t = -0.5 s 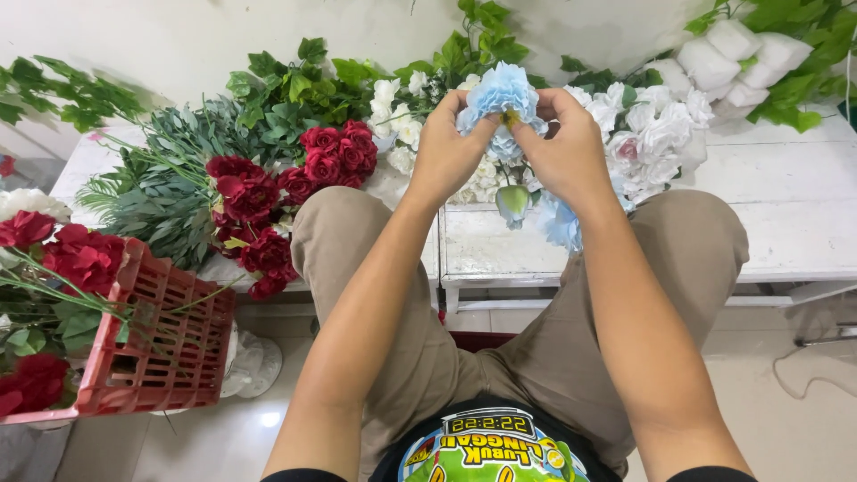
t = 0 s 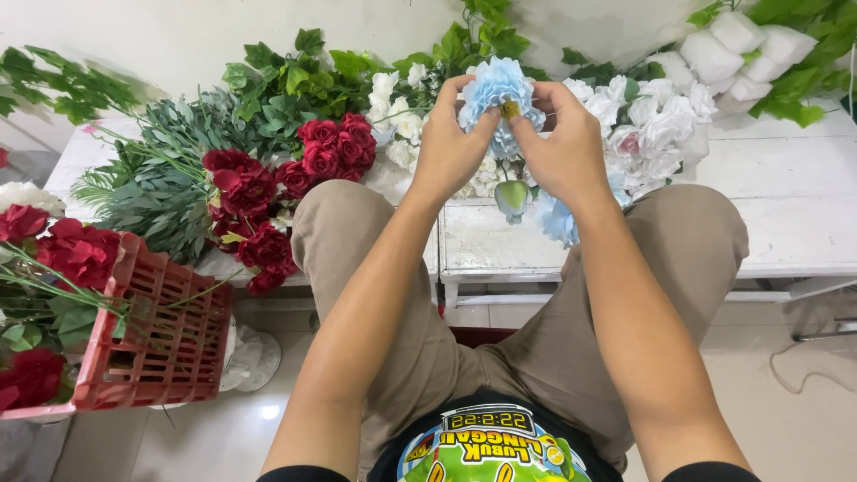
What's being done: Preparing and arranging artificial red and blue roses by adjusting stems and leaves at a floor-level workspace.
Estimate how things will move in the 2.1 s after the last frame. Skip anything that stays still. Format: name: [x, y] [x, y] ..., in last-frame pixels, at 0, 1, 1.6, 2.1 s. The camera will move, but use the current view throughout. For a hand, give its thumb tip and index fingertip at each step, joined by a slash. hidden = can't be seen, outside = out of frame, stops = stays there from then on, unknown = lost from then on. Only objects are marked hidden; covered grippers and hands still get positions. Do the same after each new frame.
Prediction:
blue artificial rose stem: [505, 116] [502, 121] [498, 134] [496, 145]
left hand: [491, 118]/[479, 84] [502, 104]/[489, 91] [484, 111]/[488, 94] [494, 138]/[486, 112]
right hand: [519, 124]/[524, 93] [515, 136]/[520, 122] [521, 103]/[508, 104] [512, 141]/[509, 103]

